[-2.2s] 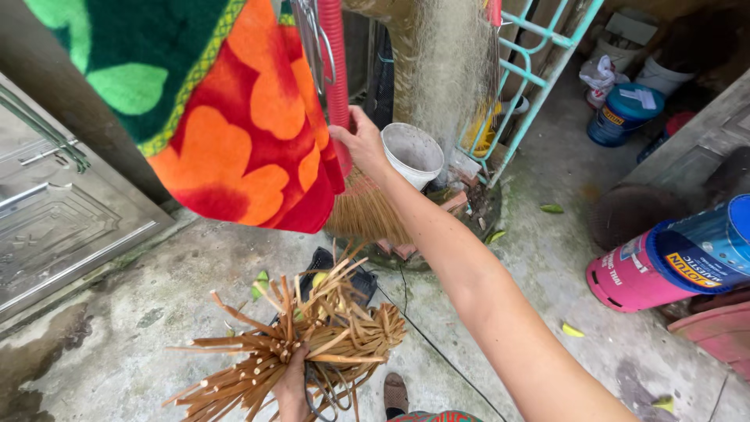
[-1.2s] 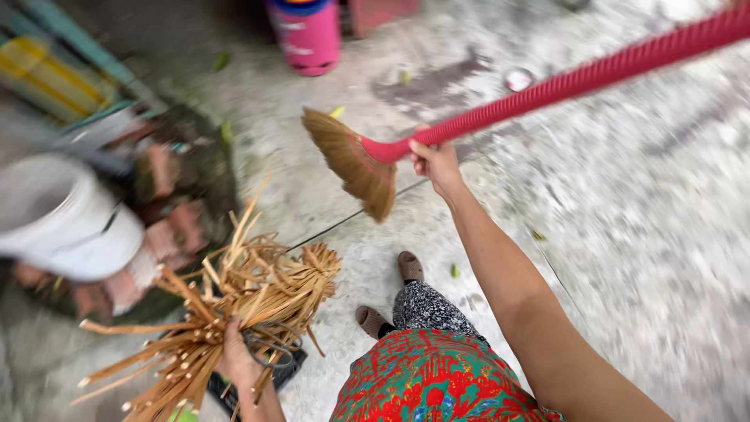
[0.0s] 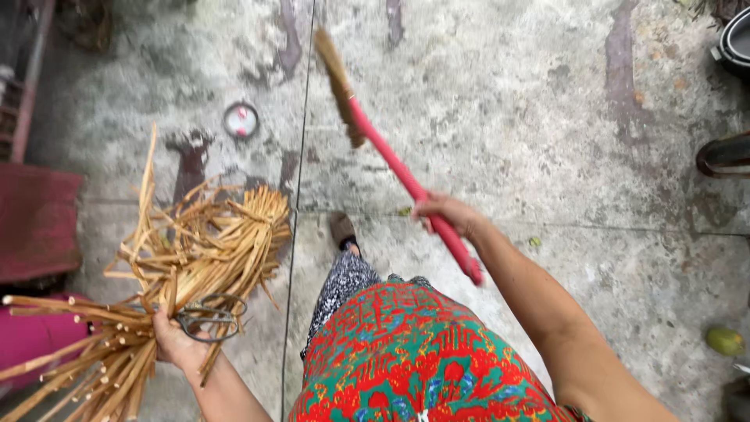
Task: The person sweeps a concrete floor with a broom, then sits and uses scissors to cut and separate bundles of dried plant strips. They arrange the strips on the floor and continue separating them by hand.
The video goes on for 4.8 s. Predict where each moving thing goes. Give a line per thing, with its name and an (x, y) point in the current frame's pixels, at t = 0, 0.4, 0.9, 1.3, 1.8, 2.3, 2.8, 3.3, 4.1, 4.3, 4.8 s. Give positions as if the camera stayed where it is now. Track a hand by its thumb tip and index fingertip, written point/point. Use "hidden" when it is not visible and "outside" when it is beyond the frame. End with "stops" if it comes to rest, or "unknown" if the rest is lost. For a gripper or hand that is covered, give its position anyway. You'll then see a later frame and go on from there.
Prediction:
grass broom with pink handle: (393, 161) (322, 170) (443, 57) (365, 44) outside outside outside outside outside outside outside
metal scissors: (199, 316) (168, 227) (207, 133) (223, 66) outside outside outside outside outside outside outside
larger bundle of dried plant strips: (182, 293) (153, 204) (207, 108) (220, 41) outside outside outside outside outside outside outside
smaller bundle of dried plant strips: (187, 240) (173, 158) (205, 68) (223, 9) outside outside outside outside outside outside outside
left hand: (155, 299)/(146, 301) (127, 199)/(131, 203) (182, 107)/(183, 111) (187, 30)/(189, 46) outside outside outside outside outside outside outside
right hand: (414, 208)/(411, 199) (360, 187)/(356, 175) (442, 29)/(445, 21) (420, 8)/(417, 8) outside outside outside outside outside outside outside

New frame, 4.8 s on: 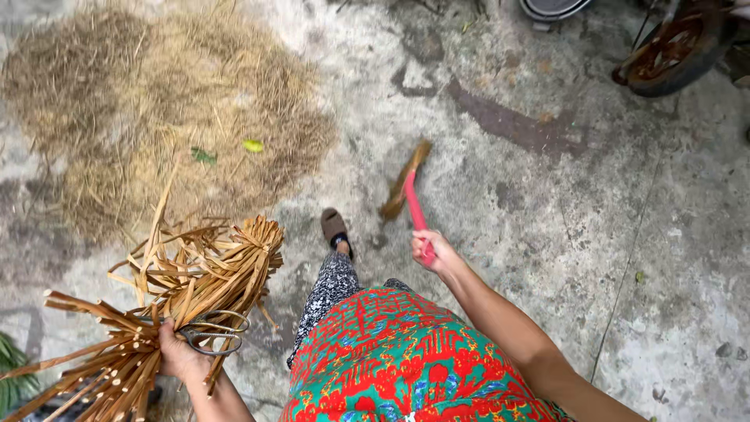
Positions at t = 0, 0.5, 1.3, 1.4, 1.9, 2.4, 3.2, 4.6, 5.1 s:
grass broom with pink handle: (412, 202) (386, 71) outside outside outside outside outside hidden hidden
metal scissors: (202, 329) (196, 211) (304, 154) (322, 162) (397, 246) (429, 331) (397, 368) (355, 289) (355, 289)
larger bundle of dried plant strips: (187, 302) (180, 166) (266, 104) (283, 118) (389, 276) (443, 398) outside (349, 412) (354, 407)
smaller bundle of dried plant strips: (193, 258) (185, 139) (238, 113) (245, 122) (326, 248) (383, 370) outside (328, 382) (328, 385)
left hand: (159, 305)/(171, 293) (154, 179)/(160, 186) (254, 142)/(244, 155) (271, 154)/(268, 163) (360, 269)/(352, 269) (412, 381)/(410, 368) outside (366, 365)/(361, 372) (368, 369)/(365, 380)
right hand: (404, 222)/(410, 223) (425, 134)/(431, 106) (366, 13)/(350, 10) (347, 63)/(327, 66) (412, 246)/(371, 248) (434, 330)/(406, 347) (395, 394)/(382, 379) (357, 278)/(345, 272) (361, 344)/(332, 342)

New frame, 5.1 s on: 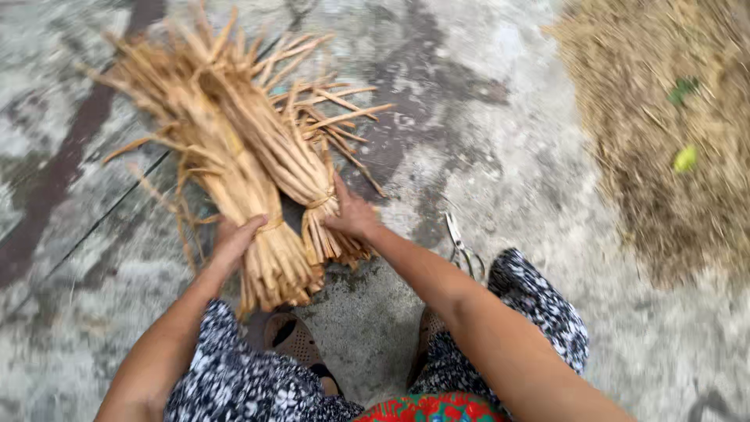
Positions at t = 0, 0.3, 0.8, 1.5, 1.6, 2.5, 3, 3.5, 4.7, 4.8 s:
larger bundle of dried plant strips: (217, 170) (140, 160) (125, 199) (150, 210) stops
smaller bundle of dried plant strips: (270, 141) (233, 92) (254, 126) (271, 163) (272, 163) (269, 160) (271, 160) (269, 158) (278, 174) (278, 174)
single dried binding strip: (316, 200) (263, 131) (285, 159) (304, 191) (305, 190) (300, 194) (263, 203) (283, 187) (334, 184) (339, 181)
left hand: (265, 220)/(240, 207) (138, 184)/(136, 162) (166, 235)/(153, 230) (303, 203)/(292, 191) (308, 202)/(296, 189) (285, 190)/(277, 189) (228, 202)/(197, 183) (297, 199)/(302, 208) (265, 192)/(247, 187) (278, 193)/(243, 195)
right hand: (321, 223)/(337, 175) (278, 163)/(292, 114) (298, 184)/(305, 132) (322, 224)/(331, 191) (322, 225)/(327, 193) (313, 230)/(318, 197) (317, 228)/(319, 198) (306, 217)/(296, 194) (365, 159)/(360, 162) (371, 157)/(367, 155)

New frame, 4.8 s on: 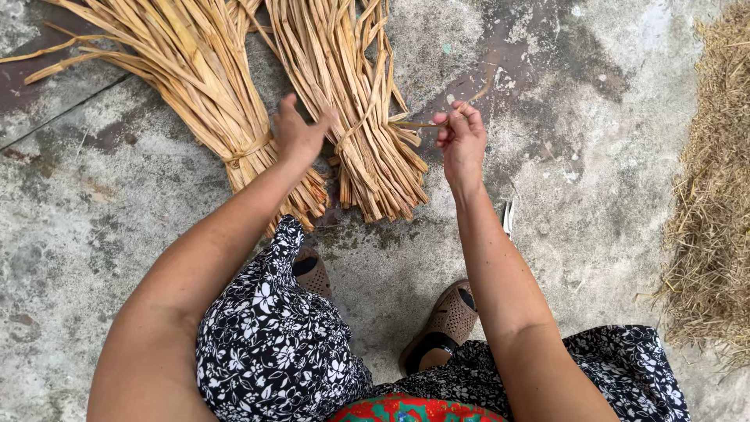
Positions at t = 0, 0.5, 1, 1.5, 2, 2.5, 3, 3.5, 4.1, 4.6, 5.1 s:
smaller bundle of dried plant strips: (343, 91) (347, 91) (345, 72) (345, 72) (345, 72) (345, 72) (344, 73) (360, 76) (347, 72) (357, 73) (357, 73)
single dried binding strip: (408, 124) (411, 114) (484, 95) (556, 112) (538, 108) (286, 78) (321, 83) hidden hidden hidden hidden
small bunch of three dried strips: hidden hidden hidden hidden hidden hidden hidden hidden (457, 39) (395, 13) (449, 21)
left hand: (336, 114)/(296, 102) (327, 122)/(328, 127) (413, 146)/(396, 79) (428, 128)/(437, 127) (369, 121)/(372, 133) (302, 115)/(317, 120) (343, 127)/(343, 135) (392, 135)/(337, 120) (354, 124)/(325, 88) outside outside
right hand: (453, 110)/(449, 106) (452, 100)/(449, 95) (454, 104)/(450, 97) (696, 119)/(696, 115) (741, 95)/(746, 82) (464, 83)/(493, 73) (396, 123)/(425, 105) (425, 112)/(437, 113) (458, 82)/(456, 87) (402, 123)/(398, 128) (428, 116)/(426, 130)

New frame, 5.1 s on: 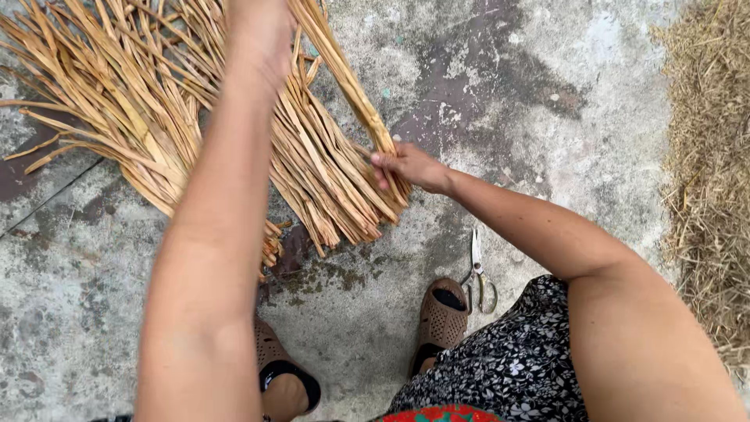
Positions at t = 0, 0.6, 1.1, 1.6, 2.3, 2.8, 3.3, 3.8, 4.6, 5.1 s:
smaller bundle of dried plant strips: (299, 141) (299, 141) (299, 141) (299, 141) (299, 141) (260, 152) (261, 160) (254, 145) stops
small bunch of three dried strips: (346, 82) (351, 97) outside (436, 43) (407, 72) stops
handful of dried strips: hidden hidden hidden hidden hidden hidden (337, 133) (340, 121) (364, 66) (327, 71)
left hand: outside (347, 83)/(358, 100) outside (350, 171)/(333, 149) (371, 206)/(348, 169) (324, 222)/(305, 200) (328, 191)/(316, 173) (309, 179)/(293, 149) (322, 124)/(317, 116) (346, 69)/(346, 38)
right hand: (376, 158)/(378, 171) (383, 175)/(391, 194) (440, 79)/(437, 89) (455, 86)/(449, 96) (370, 135)/(374, 127) (290, 198)/(301, 174) (344, 149)/(343, 154) (355, 143)/(354, 148) (373, 93)/(363, 102) (361, 147)/(351, 151)

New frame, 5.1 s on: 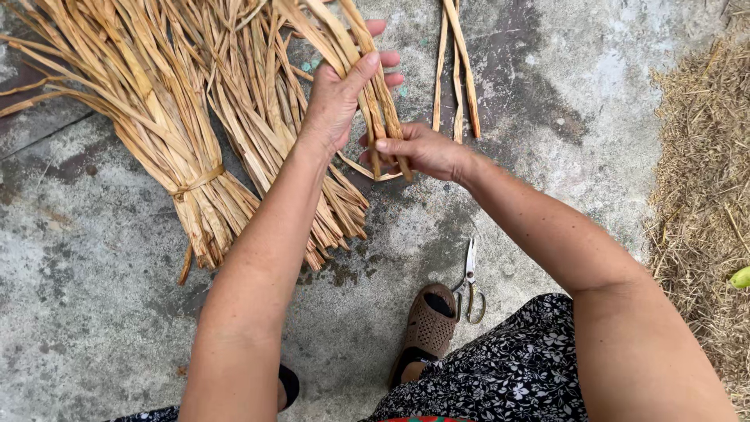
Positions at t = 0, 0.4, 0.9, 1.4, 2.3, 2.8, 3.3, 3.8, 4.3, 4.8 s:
larger bundle of dried plant strips: (158, 117) (158, 117) (158, 117) (158, 117) (158, 117) (158, 117) (158, 117) (154, 120) (52, 196) (59, 215)
smaller bundle of dried plant strips: (264, 123) (264, 123) (264, 123) (264, 123) (264, 123) (264, 123) (264, 123) (264, 123) (224, 159) (220, 167)
small bunch of three dried strips: (455, 64) (455, 64) (455, 64) (455, 64) (457, 64) (491, 58) (486, 57) (490, 68) stops
handful of dried strips: (352, 59) (365, 90) (357, 70) (399, 62) (402, 87) (427, 78) (457, 58) (462, 68) stops
left hand: (379, 56)/(382, 26) (406, 132)/(408, 121) (375, 65)/(383, 56) (372, 6)/outside (431, 165)/(411, 142) (443, 164)/(435, 147) (293, 153)/(288, 128) (214, 183)/(170, 184) (122, 241)/(75, 242) (287, 192)/(226, 190)
right hand: (379, 138)/(364, 143) (387, 155)/(382, 140) (371, 126)/(362, 138) (404, 115)/(395, 123) (445, 126)/(464, 121) (491, 111)/(509, 93) (451, 104)/(463, 73) (326, 158)/(334, 144) (281, 192)/(282, 161) (297, 198)/(307, 185)

